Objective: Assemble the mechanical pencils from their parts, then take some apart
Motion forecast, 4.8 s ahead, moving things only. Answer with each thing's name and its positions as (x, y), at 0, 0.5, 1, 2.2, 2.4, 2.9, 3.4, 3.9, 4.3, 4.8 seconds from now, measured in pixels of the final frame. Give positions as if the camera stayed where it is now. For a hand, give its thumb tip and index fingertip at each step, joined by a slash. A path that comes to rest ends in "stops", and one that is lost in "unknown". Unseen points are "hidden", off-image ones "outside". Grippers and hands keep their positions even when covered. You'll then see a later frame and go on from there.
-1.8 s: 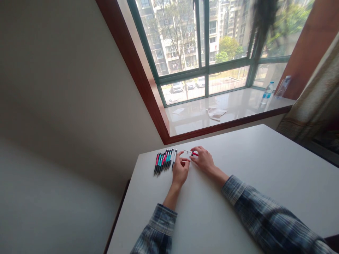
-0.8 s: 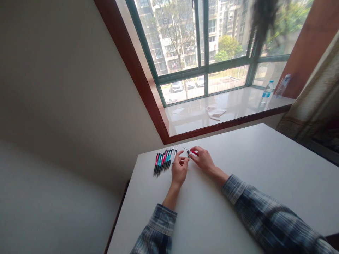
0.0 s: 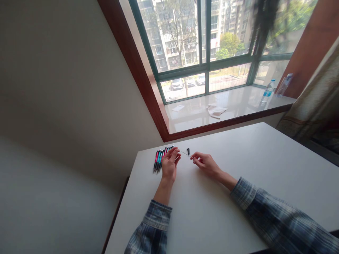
pink pencil barrel: (199, 159) (198, 156) (199, 157) (200, 158) (200, 158) (200, 157) (200, 156) (200, 155) (197, 152) (197, 153)
thin pencil inner tube: (185, 153) (191, 152) (192, 152) (193, 154) (193, 153) (192, 149) (186, 153) (194, 153) hidden hidden
left hand: (178, 150)/(177, 148) (187, 157)/(187, 158) (186, 161)/(186, 160) (187, 157)/(188, 156) (187, 157)/(188, 155) (186, 152)/(185, 147) (181, 149)/(182, 151) (189, 151)/(189, 152) (186, 155)/(186, 148) (185, 156)/(184, 148)
right hand: (195, 160)/(191, 160) (195, 156)/(194, 158) (196, 157)/(194, 159) (195, 158)/(194, 161) (196, 158)/(194, 161) (198, 153)/(193, 157) (194, 156)/(191, 161) (195, 158)/(195, 156) (193, 152)/(194, 150) (195, 153)/(191, 151)

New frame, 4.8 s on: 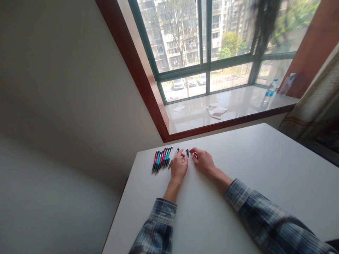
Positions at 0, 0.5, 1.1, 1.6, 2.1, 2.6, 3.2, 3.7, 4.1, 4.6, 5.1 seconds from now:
left hand: (184, 158)/(184, 150) (184, 158)/(184, 150) (191, 155)/(191, 151) (188, 155)/(187, 154) (196, 160)/(195, 158) (192, 157)/(190, 155) (190, 157)/(189, 154) (187, 160)/(187, 155) (187, 161)/(187, 156) (186, 159)/(186, 155) (184, 159)/(185, 154)
right hand: (194, 155)/(190, 153) (195, 157)/(189, 153) (193, 157)/(191, 151) (196, 151)/(197, 148) (200, 149)/(200, 145) (197, 153)/(196, 151) (194, 154)/(194, 155) (196, 153)/(194, 153) (194, 153)/(193, 153) (201, 148)/(197, 147) (195, 156)/(194, 153)

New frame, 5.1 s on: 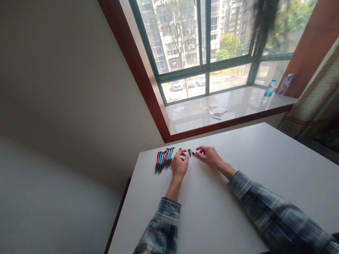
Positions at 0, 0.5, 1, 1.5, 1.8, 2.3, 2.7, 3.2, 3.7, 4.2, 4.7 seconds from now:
left hand: (186, 156)/(187, 152) (186, 155)/(187, 151) (187, 156)/(187, 151) (188, 157)/(189, 152) (189, 157)/(189, 151) (189, 156)/(190, 151) (180, 152)/(181, 148) (176, 155)/(175, 155) (174, 154)/(173, 155) (157, 158)/(157, 160) (157, 159)/(157, 161)
right hand: (196, 153)/(196, 151) (199, 161)/(195, 155) (198, 163)/(193, 157) (197, 162)/(192, 158) (196, 161)/(193, 158) (196, 159)/(192, 157) (195, 160)/(192, 156) (195, 155)/(193, 153) (196, 154)/(194, 152) (196, 154)/(194, 155) (196, 151)/(194, 154)

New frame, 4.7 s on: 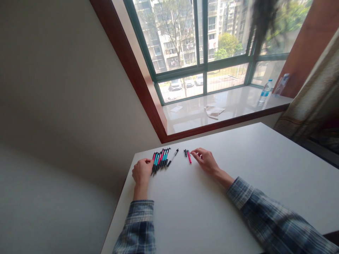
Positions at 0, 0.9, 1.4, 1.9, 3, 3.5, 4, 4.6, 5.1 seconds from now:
pink mechanical pencil: (154, 161) (146, 162) (160, 152) (186, 156) (188, 169) (188, 166) (188, 167) (187, 167) (197, 156)
black pencil grip: hidden (151, 171) hidden hidden (183, 165) (183, 162) (183, 161) (183, 161) (194, 149)
small silver pencil tip: hidden hidden hidden hidden hidden (179, 158) (179, 157) (174, 156) (184, 165)
left hand: (152, 161)/(152, 163) (149, 163)/(149, 161) (159, 155)/(159, 151) (181, 155)/(178, 149) (180, 161)/(185, 163) (179, 157)/(181, 157) (179, 158)/(180, 156) (173, 154)/(174, 152) (186, 166)/(186, 165)
right hand: (193, 153)/(191, 156) (193, 153)/(191, 156) (193, 151)/(191, 152) (191, 155)/(191, 160) (189, 170)/(191, 178) (189, 164)/(187, 172) (188, 165)/(187, 172) (188, 166)/(187, 171) (197, 155)/(195, 157)

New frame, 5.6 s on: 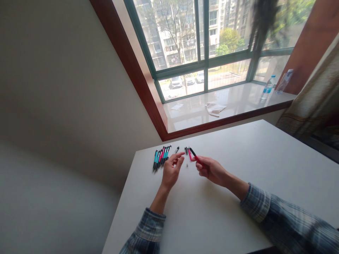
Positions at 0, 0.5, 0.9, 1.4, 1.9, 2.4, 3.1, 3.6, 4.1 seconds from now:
pink mechanical pencil: (198, 159) (193, 167) (192, 165) (194, 161) (192, 165) (193, 164) (193, 166) stops
black pencil grip: (193, 152) (188, 162) (187, 160) (188, 156) (188, 160) (189, 158) (189, 160) (186, 160) (180, 157)
left hand: (185, 158)/(186, 154) (186, 160)/(192, 158) (186, 159)/(191, 161) (186, 157)/(190, 154) (185, 158)/(190, 155) (185, 158)/(189, 153) (186, 158)/(190, 154) (185, 157)/(184, 158) (178, 154)/(176, 154)
right hand: (198, 157)/(194, 161) (193, 165)/(193, 171) (193, 163)/(193, 171) (195, 160)/(196, 169) (192, 165)/(192, 170) (192, 165)/(192, 169) (192, 165)/(192, 169) (190, 167)/(190, 169) (190, 170)/(190, 169)

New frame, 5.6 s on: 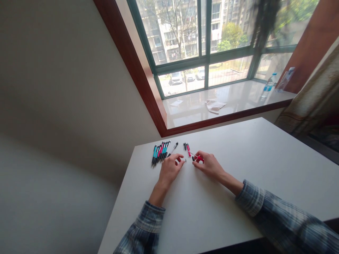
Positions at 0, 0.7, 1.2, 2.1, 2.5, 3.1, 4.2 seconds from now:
pink mechanical pencil: (199, 159) (195, 159) (195, 159) (194, 159) (195, 157) (195, 158) (201, 173)
black pencil grip: (194, 159) (190, 160) (190, 161) (189, 161) stops
thin pencil inner tube: (192, 155) (188, 156) (188, 157) (187, 157) (187, 152) (182, 151) (197, 174)
left hand: (185, 161)/(185, 158) (187, 160)/(188, 161) (186, 161)/(188, 160) (186, 160)/(188, 161) (187, 155)/(186, 151) (174, 148)/(174, 147) (183, 165)/(182, 164)
right hand: (194, 162)/(194, 160) (190, 163)/(191, 162) (190, 163)/(191, 162) (190, 164)/(190, 162) (190, 162)/(190, 160) (191, 162)/(190, 161) (201, 179)/(203, 180)

